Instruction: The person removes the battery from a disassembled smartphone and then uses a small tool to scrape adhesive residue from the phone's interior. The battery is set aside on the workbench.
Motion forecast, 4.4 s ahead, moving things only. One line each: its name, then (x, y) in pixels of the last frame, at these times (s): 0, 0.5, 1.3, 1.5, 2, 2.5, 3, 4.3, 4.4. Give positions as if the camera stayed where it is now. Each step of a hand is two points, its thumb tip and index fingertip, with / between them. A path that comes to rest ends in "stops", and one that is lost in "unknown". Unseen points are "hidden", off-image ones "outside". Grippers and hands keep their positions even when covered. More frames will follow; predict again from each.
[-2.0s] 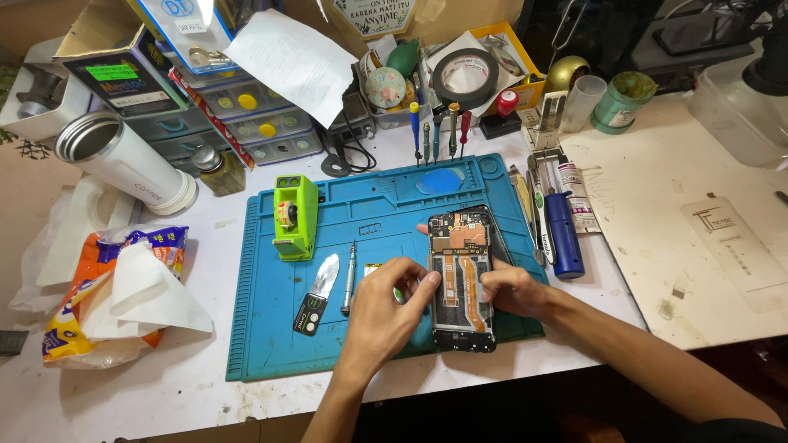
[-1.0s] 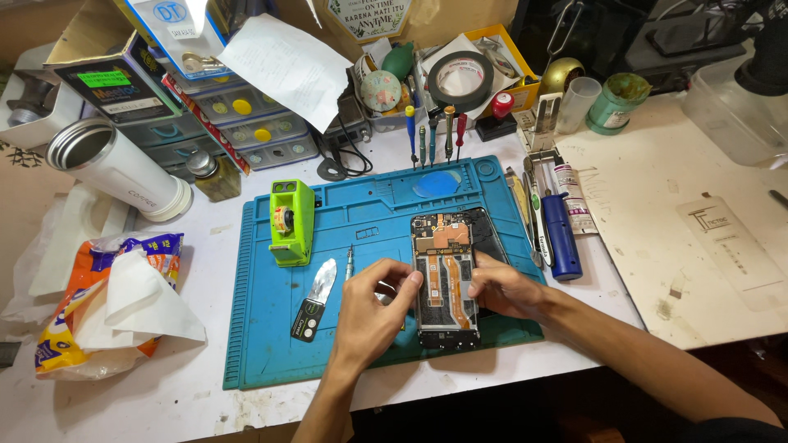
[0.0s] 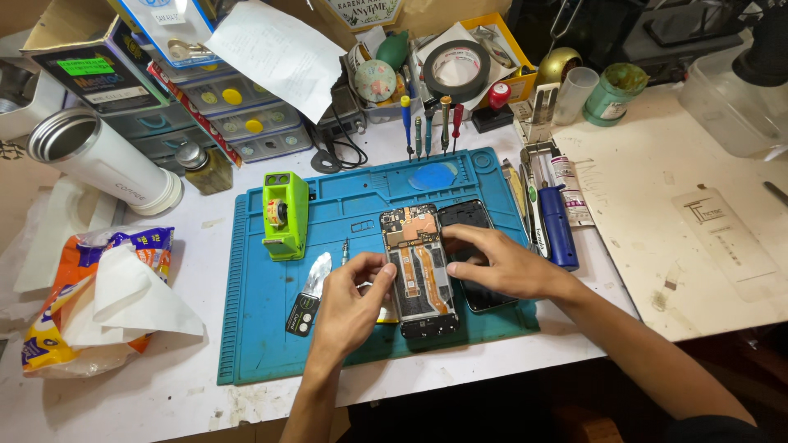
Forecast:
opened smartphone chassis with orange flex cables: (419, 272) (419, 287) (436, 277) (436, 277) (435, 278) (432, 278) (430, 269) stops
slim silver precision screwdriver: (345, 256) (345, 256) (345, 256) (345, 256) (345, 256) (345, 256) (345, 256) (393, 281) (392, 285)
left hand: (390, 267)/(393, 267) (394, 271)/(397, 279) (408, 266)/(405, 276) (408, 268)/(403, 278) (393, 288)/(392, 257) (391, 314)/(372, 255) (344, 282)/(332, 280) (389, 291)/(385, 297) (393, 295)/(386, 296)
right hand: (455, 267)/(434, 238) (451, 278)/(450, 250) (450, 277)/(448, 251) (448, 284)/(447, 256) (453, 282)/(449, 253) (447, 349)/(453, 306) (451, 323)/(452, 301) stops

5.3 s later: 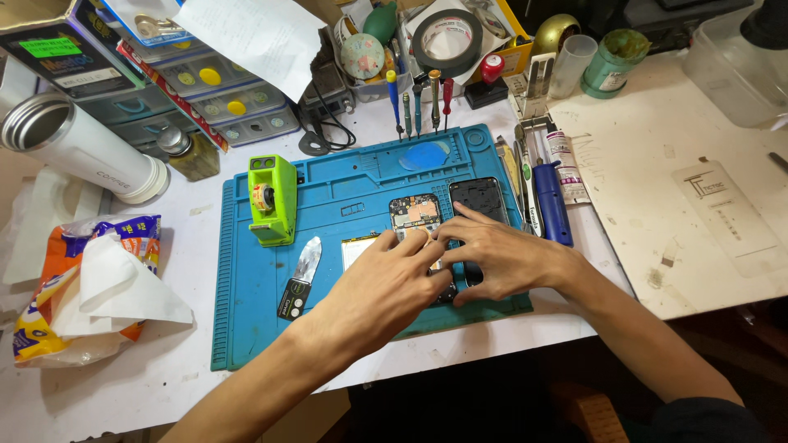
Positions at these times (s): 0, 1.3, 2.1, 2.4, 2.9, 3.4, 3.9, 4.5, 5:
slim silver precision screwdriver: (433, 240) (433, 251) hidden hidden (387, 275) (391, 293) (392, 288) (368, 296) (372, 292)
left hand: (418, 283)/(436, 283) (414, 273)/(429, 265) (410, 284)/(441, 269) (408, 273)/(428, 265) (388, 266)/(382, 275) (399, 297)/(394, 291) (395, 283)/(390, 291) (364, 290)/(359, 298) (369, 288)/(361, 295)

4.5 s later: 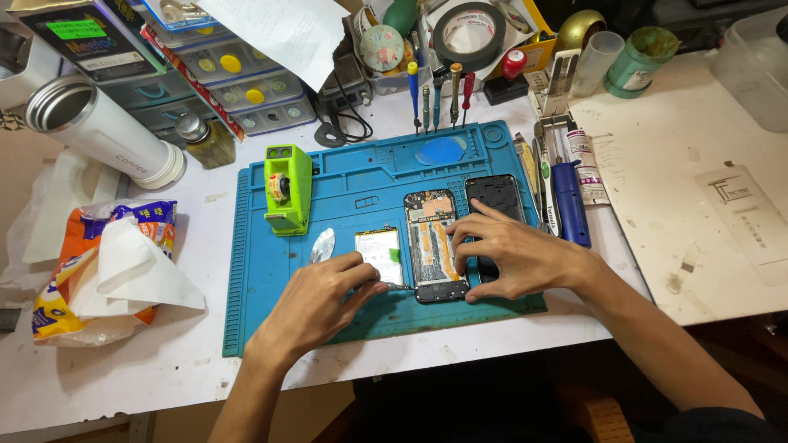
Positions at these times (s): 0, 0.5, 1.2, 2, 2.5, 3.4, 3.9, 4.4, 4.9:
slim silver precision screwdriver: (390, 287) (395, 284) (450, 252) (433, 244) (436, 246) (432, 241) (430, 245) (405, 248) (414, 241)
left hand: (379, 283)/(373, 291) (383, 280)/(375, 288) (417, 270)/(427, 276) (402, 273)/(427, 262) (408, 275)/(433, 261) (401, 272)/(421, 261) (392, 277)/(425, 261) (397, 243)/(396, 243) (407, 246)/(412, 237)
right hand: (466, 300)/(465, 275) (466, 300)/(464, 275) (466, 299)/(464, 279) (465, 300)/(464, 276) (465, 298)/(464, 276) (467, 301)/(464, 276) (465, 300)/(463, 277) (455, 290)/(452, 260) (458, 241)/(460, 239)

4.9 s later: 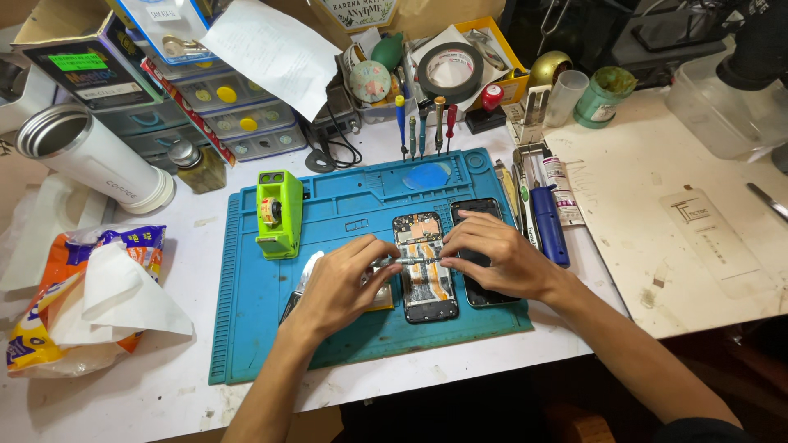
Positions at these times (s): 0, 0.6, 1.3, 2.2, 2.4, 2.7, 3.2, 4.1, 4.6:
slim silver precision screwdriver: (403, 262) (408, 268) (410, 270) (430, 287) (436, 271) (446, 248) (445, 246) hidden hidden
left hand: (396, 267)/(401, 258) (404, 272)/(407, 264) (402, 273)/(407, 265) (427, 287)/(418, 294) (428, 284)/(427, 294) (456, 286)/(460, 296) (454, 280)/(466, 285) stops
right hand: (444, 262)/(446, 260) (443, 265)/(442, 265) (445, 269)/(440, 270) (453, 289)/(450, 280) (454, 290)/(450, 282) (459, 285)/(457, 279) (472, 285)/(450, 268) (473, 295)/(448, 270) (470, 298)/(444, 269)

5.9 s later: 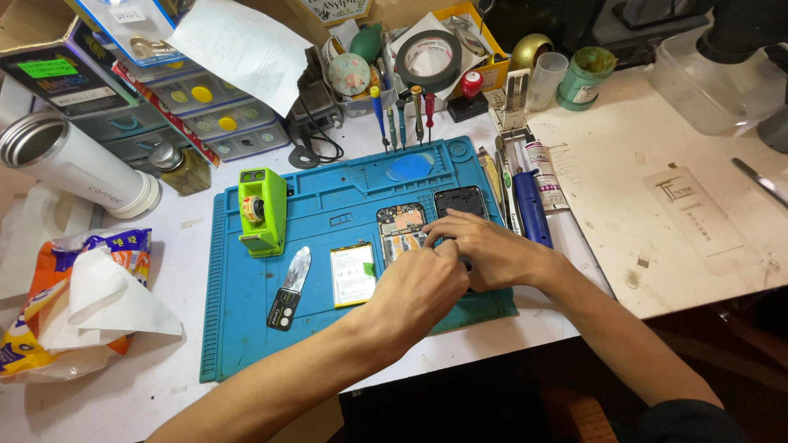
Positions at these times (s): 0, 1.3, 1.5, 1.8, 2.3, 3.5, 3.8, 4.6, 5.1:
left hand: (428, 280)/(443, 271) (386, 264)/(389, 254) (384, 264)/(389, 256) (385, 264)/(389, 257) (389, 268)/(391, 262) (427, 298)/(434, 293) (420, 286)/(427, 290) (408, 296)/(432, 282) (404, 298)/(433, 281)
right hand: (467, 279)/(435, 258) (431, 267)/(431, 263) (430, 263)/(433, 262) (431, 263)/(432, 261) (428, 264)/(423, 265) (442, 309)/(423, 265) (440, 304)/(436, 274) (445, 302)/(443, 273) (442, 299)/(436, 272)

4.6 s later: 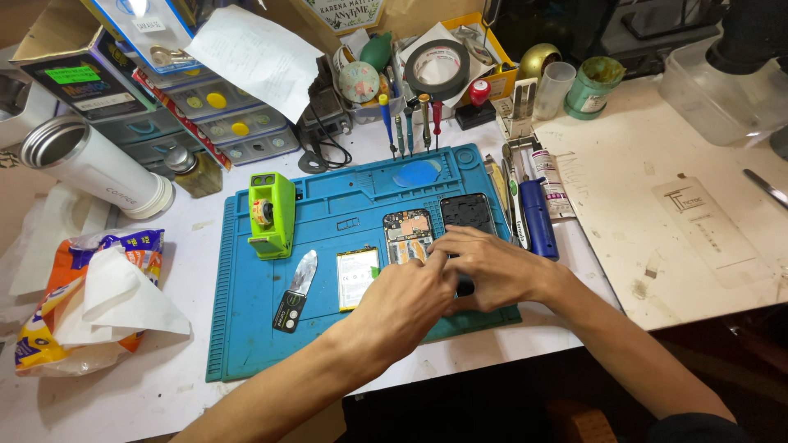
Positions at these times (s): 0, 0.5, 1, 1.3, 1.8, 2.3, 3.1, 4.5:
left hand: (410, 301)/(435, 288) (406, 304)/(435, 288) (413, 292)/(431, 277) (403, 293)/(419, 281) (379, 265)/(384, 259) (389, 274)/(390, 267) (391, 276)/(391, 272) (386, 302)/(387, 305)
right hand: (448, 309)/(445, 280) (445, 305)/(438, 278) (443, 310)/(441, 281) (443, 312)/(438, 285) (432, 283)/(431, 271) (433, 270)/(434, 270) (427, 275)/(420, 264) (442, 320)/(437, 290)

